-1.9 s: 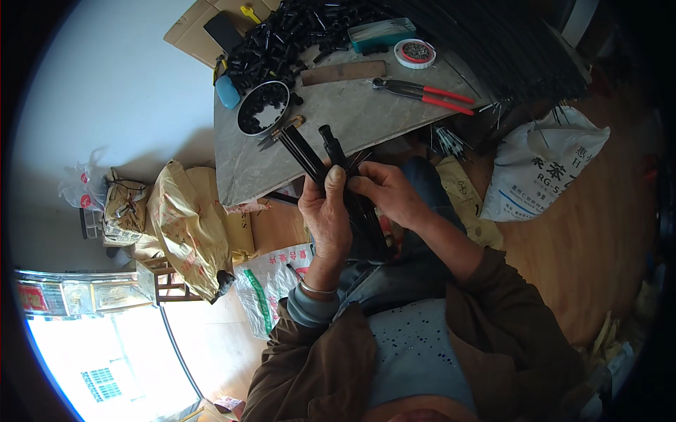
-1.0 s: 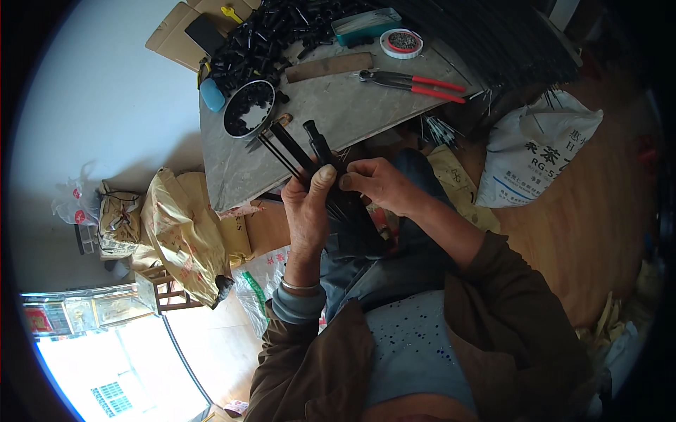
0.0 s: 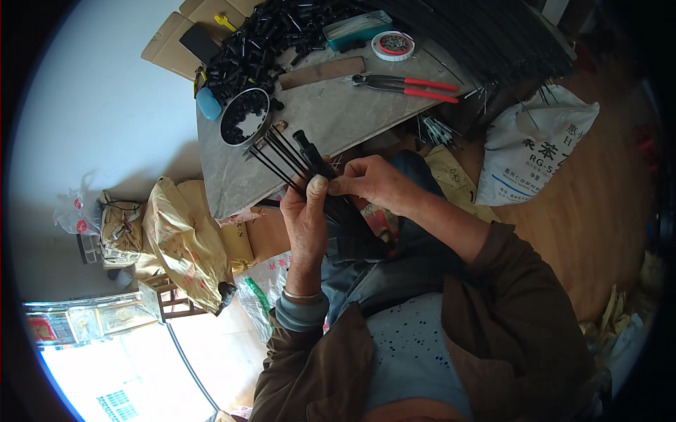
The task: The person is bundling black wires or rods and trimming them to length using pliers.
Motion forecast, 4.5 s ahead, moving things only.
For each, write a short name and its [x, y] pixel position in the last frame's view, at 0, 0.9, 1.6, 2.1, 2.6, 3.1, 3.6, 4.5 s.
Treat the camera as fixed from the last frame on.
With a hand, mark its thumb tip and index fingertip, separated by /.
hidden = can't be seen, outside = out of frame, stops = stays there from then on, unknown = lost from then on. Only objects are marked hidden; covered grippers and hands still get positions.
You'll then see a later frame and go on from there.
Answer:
red-handled pliers: [405, 87] [405, 87] [405, 87] [405, 87] [405, 87] [405, 87] [398, 73] [395, 193]
left hand: [316, 177]/[323, 162] [310, 180]/[334, 169] [307, 166]/[330, 157] [307, 164]/[316, 144] [301, 164]/[324, 156] [306, 162]/[328, 176] [301, 157]/[331, 162] [308, 155]/[344, 163]
right hand: [331, 190]/[349, 192] [334, 200]/[326, 167] [326, 179]/[324, 157] [332, 171]/[331, 163] [346, 161]/[348, 162] [349, 156]/[350, 161] [409, 79]/[418, 74] [410, 202]/[410, 195]

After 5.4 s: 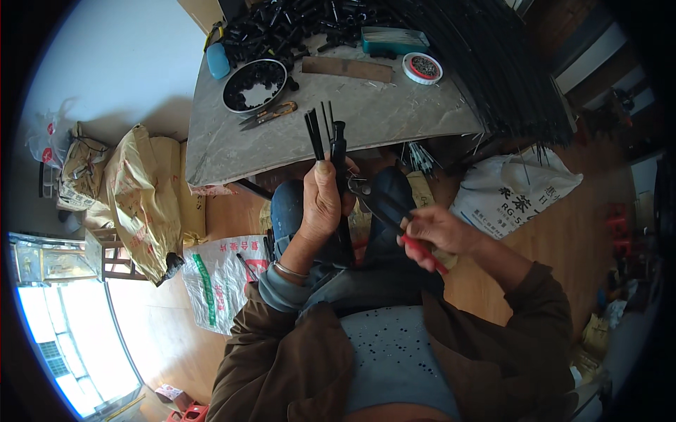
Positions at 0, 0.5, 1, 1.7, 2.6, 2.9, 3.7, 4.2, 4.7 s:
red-handled pliers: [397, 222] [396, 220] [394, 214] [398, 212] [408, 172] [408, 175] [389, 196] [389, 194] [398, 228]
left hand: [318, 159]/[352, 175] [321, 162]/[350, 173] [309, 154]/[350, 176] [307, 150]/[351, 173] [322, 154]/[343, 167] [338, 159]/[340, 167] [317, 147]/[343, 165] [306, 152]/[337, 165] [329, 163]/[353, 180]
right hand: [406, 227]/[402, 240] [404, 232]/[403, 245] [396, 231]/[389, 240] [396, 228]/[404, 245] [430, 165]/[425, 147] [429, 182]/[428, 165] [406, 229]/[398, 207] [405, 214]/[403, 182] [414, 272]/[409, 266]

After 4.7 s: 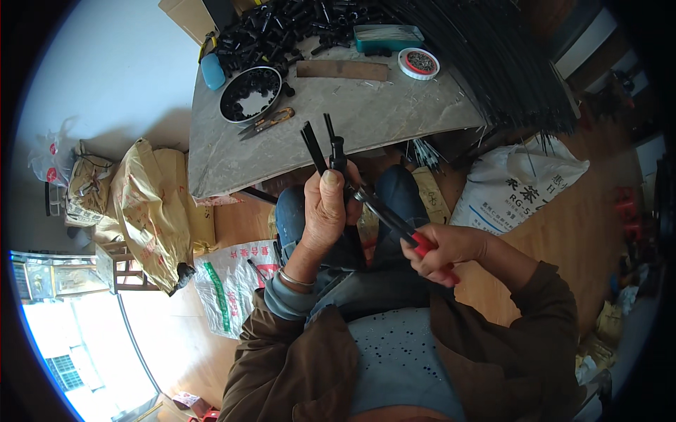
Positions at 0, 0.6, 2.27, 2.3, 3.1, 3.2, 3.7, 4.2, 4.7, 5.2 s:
bundle of black rods with plastic hub: [340, 192] [331, 191] [338, 187] [338, 187] [332, 173] [331, 169] [332, 164] [331, 177] [329, 181] [307, 191]
red-handled pliers: [404, 230] [397, 208] [402, 215] [402, 215] [414, 52] [417, 47] [419, 44] [429, 42] [388, 120] [349, 146]
left hand: [328, 169]/[355, 183] [311, 166]/[347, 177] [314, 161]/[356, 178] [314, 160]/[357, 179] [309, 139]/[346, 161] [306, 138]/[344, 161] [310, 131]/[345, 153] [308, 138]/[349, 158] [307, 153]/[344, 153] [285, 171]/[322, 157]
right hand: [422, 272]/[417, 267] [411, 234]/[403, 216] [403, 227]/[394, 243] [402, 227]/[394, 244] [416, 59]/[423, 57] [417, 53]/[425, 54] [422, 52]/[427, 51] [428, 53]/[436, 56] [375, 132]/[381, 151] [331, 159]/[329, 168]

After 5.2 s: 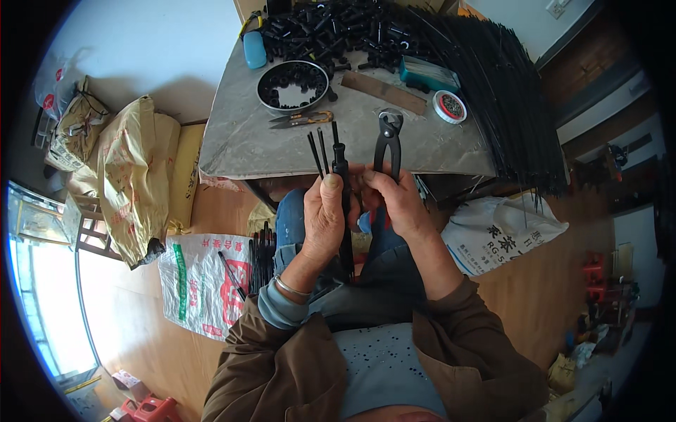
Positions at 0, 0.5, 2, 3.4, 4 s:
bundle of black rods with plastic hub: [343, 198] [333, 193] stops
red-handled pliers: [387, 167] [379, 166] [365, 172] stops
left hand: [331, 173]/[361, 170] [322, 168]/[349, 167] [313, 162]/[345, 154] [317, 162]/[351, 155] [313, 159]/[346, 171]
right hand: [367, 174]/[362, 182] [360, 167]/[354, 174] [346, 176]/[343, 190] [345, 177]/[348, 192] [341, 176]/[345, 176]

